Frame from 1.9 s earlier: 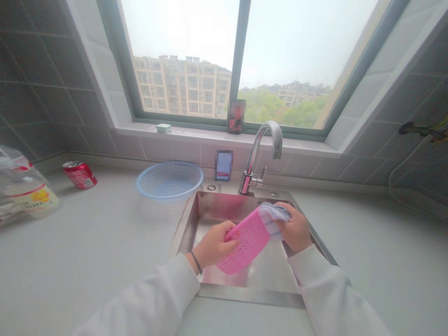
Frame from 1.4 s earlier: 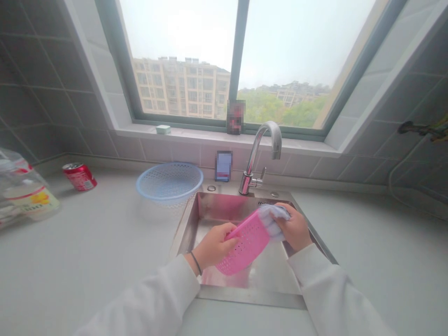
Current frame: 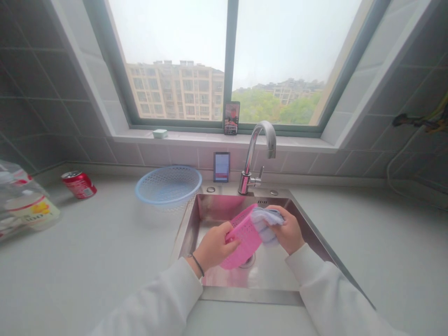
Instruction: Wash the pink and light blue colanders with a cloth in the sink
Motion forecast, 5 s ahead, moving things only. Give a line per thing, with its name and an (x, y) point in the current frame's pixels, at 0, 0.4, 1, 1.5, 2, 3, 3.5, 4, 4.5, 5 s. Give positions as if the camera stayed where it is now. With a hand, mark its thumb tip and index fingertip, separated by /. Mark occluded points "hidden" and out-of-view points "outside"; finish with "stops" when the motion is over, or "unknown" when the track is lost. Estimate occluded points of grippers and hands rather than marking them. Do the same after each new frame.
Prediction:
pale blue striped cloth: (266, 223) (275, 216) (281, 215) (280, 217) (266, 224) (270, 218) (276, 215) (264, 220) stops
left hand: (237, 241)/(230, 241) (239, 243)/(230, 243) (239, 243)/(228, 243) (235, 238)/(238, 237) (234, 234)/(227, 237) (234, 229)/(226, 236) (236, 228)/(241, 228) (233, 229)/(230, 234) (233, 227)/(226, 234) (232, 227)/(226, 234)
right hand: (263, 218)/(264, 211) (271, 209)/(273, 206) (278, 206)/(279, 203) (277, 208)/(278, 205) (262, 219)/(262, 212) (268, 211)/(269, 207) (274, 207)/(274, 205) (263, 216)/(263, 209) (265, 213)/(265, 208) (266, 213)/(266, 208)

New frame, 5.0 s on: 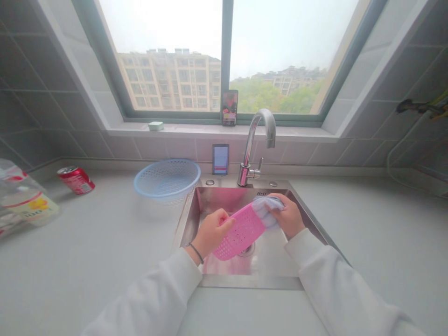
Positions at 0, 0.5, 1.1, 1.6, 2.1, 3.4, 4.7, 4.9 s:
pale blue striped cloth: (267, 210) (261, 215) (267, 209) (258, 219) (261, 218) (253, 224) (281, 206) (283, 206)
right hand: (266, 204)/(266, 199) (260, 208)/(259, 202) (266, 203)/(266, 199) (258, 212)/(256, 204) (260, 215)/(257, 206) (254, 217)/(252, 209) (279, 195)/(279, 194) (280, 195)/(281, 195)

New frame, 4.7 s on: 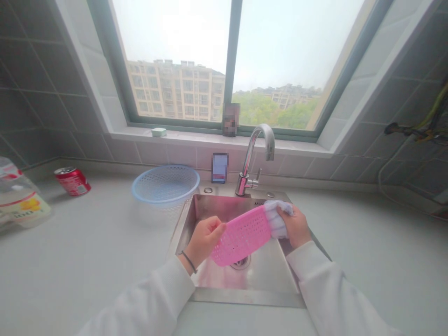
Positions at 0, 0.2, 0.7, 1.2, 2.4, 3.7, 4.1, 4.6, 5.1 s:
pink plastic colander: (242, 237) (243, 237) (240, 240) (240, 239) (230, 249) (243, 233) (240, 233) stops
pale blue striped cloth: (278, 217) (279, 218) (268, 223) (273, 220) (252, 237) (280, 215) (263, 218) (277, 218) (272, 218)
left hand: (228, 224)/(219, 235) (229, 225)/(224, 234) (230, 230)/(229, 236) (227, 224)/(222, 233) (233, 227)/(225, 237) (223, 219)/(226, 228) (229, 226)/(227, 237) (230, 227)/(224, 239) (229, 224)/(223, 237)
right hand: (276, 206)/(276, 205) (276, 206)/(277, 206) (266, 214)/(267, 210) (271, 209)/(272, 207) (250, 230)/(250, 221) (278, 208)/(280, 204) (261, 223)/(258, 214) (275, 207)/(275, 205) (268, 218)/(267, 210)

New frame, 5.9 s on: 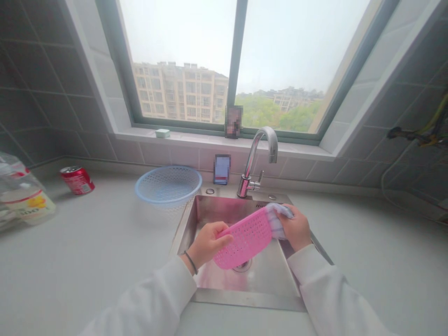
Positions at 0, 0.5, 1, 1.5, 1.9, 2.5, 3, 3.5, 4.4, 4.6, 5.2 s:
pale blue striped cloth: (278, 219) (256, 231) (279, 219) (257, 232) (278, 219) (261, 228) (275, 220) (278, 219) (283, 218) (281, 219) (270, 221)
right hand: (278, 211)/(278, 208) (256, 224)/(255, 217) (276, 211)/(277, 207) (257, 224)/(255, 217) (277, 208)/(277, 207) (260, 219)/(259, 215) (271, 213)/(271, 210) (277, 209)/(276, 207) (282, 207)/(282, 207) (280, 208)/(279, 208) (269, 216)/(268, 211)

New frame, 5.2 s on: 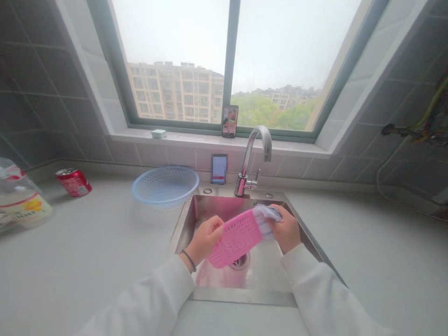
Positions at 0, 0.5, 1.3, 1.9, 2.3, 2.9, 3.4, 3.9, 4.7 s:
pink plastic colander: (236, 239) (234, 235) (227, 243) (237, 234) (234, 236) (232, 240) (237, 234) (236, 235) (233, 238)
pale blue striped cloth: (266, 219) (271, 218) (248, 233) (276, 217) (268, 220) (258, 226) (275, 218) (274, 218) (262, 225)
left hand: (226, 228)/(222, 234) (220, 216)/(211, 231) (230, 224)/(218, 234) stops
right hand: (264, 214)/(264, 209) (269, 208)/(269, 206) (247, 228)/(246, 220) (274, 205)/(274, 207) (265, 213)/(266, 209) (257, 217)/(257, 212) (272, 206)/(273, 205) (271, 206)/(272, 206) (258, 216)/(259, 212)

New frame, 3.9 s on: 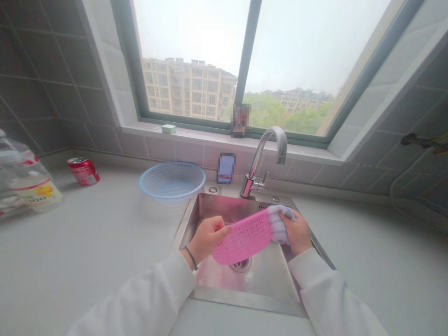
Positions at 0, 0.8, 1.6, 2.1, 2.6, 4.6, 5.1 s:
pink plastic colander: (243, 237) (238, 240) (252, 254) (252, 257) (244, 246) (254, 249) (254, 250)
pale blue striped cloth: (281, 223) (269, 229) hidden hidden (266, 234) hidden hidden
right hand: (279, 210)/(279, 210) (266, 220)/(267, 216) unknown

